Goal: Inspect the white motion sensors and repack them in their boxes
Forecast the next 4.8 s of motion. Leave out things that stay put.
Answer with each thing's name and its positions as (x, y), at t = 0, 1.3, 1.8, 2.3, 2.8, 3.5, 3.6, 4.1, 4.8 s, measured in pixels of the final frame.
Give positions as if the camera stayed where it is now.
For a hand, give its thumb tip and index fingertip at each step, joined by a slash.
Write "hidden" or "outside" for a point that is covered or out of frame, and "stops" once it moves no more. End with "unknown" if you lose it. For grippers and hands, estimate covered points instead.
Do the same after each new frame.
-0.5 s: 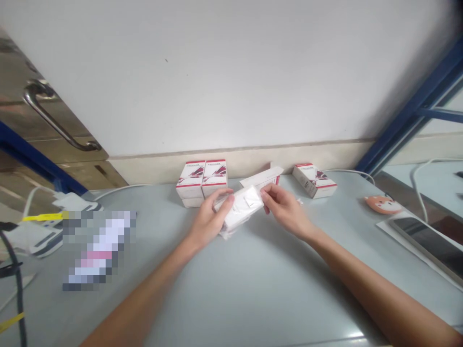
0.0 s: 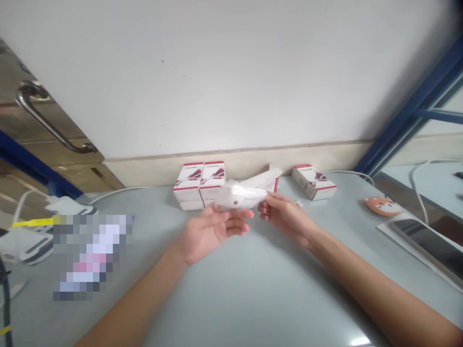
white motion sensor in plastic bag: (239, 197) (240, 209) (317, 157) (275, 171) (252, 188) (251, 202) (240, 200) hidden hidden
open red and white cardboard box: (263, 183) (263, 183) (268, 183) (247, 208) (248, 222) (252, 216) (242, 216) (240, 224) (240, 222)
white mounting plate: hidden (279, 205) (279, 205) hidden hidden hidden (276, 205) (229, 201) (236, 203)
left hand: (228, 211)/(239, 210) (221, 191)/(237, 191) (273, 191)/(268, 174) (245, 205)/(243, 187) (236, 217)/(232, 199) (242, 225)/(227, 190) (239, 222)/(222, 186) (234, 218)/(219, 198) (233, 219)/(220, 203)
right hand: (261, 194)/(266, 205) (239, 239)/(241, 187) (298, 170)/(326, 141) (270, 192)/(281, 153) (267, 195)/(259, 183) (274, 202)/(272, 202) (274, 207)/(271, 207) (242, 202)/(226, 207) (250, 192)/(230, 173)

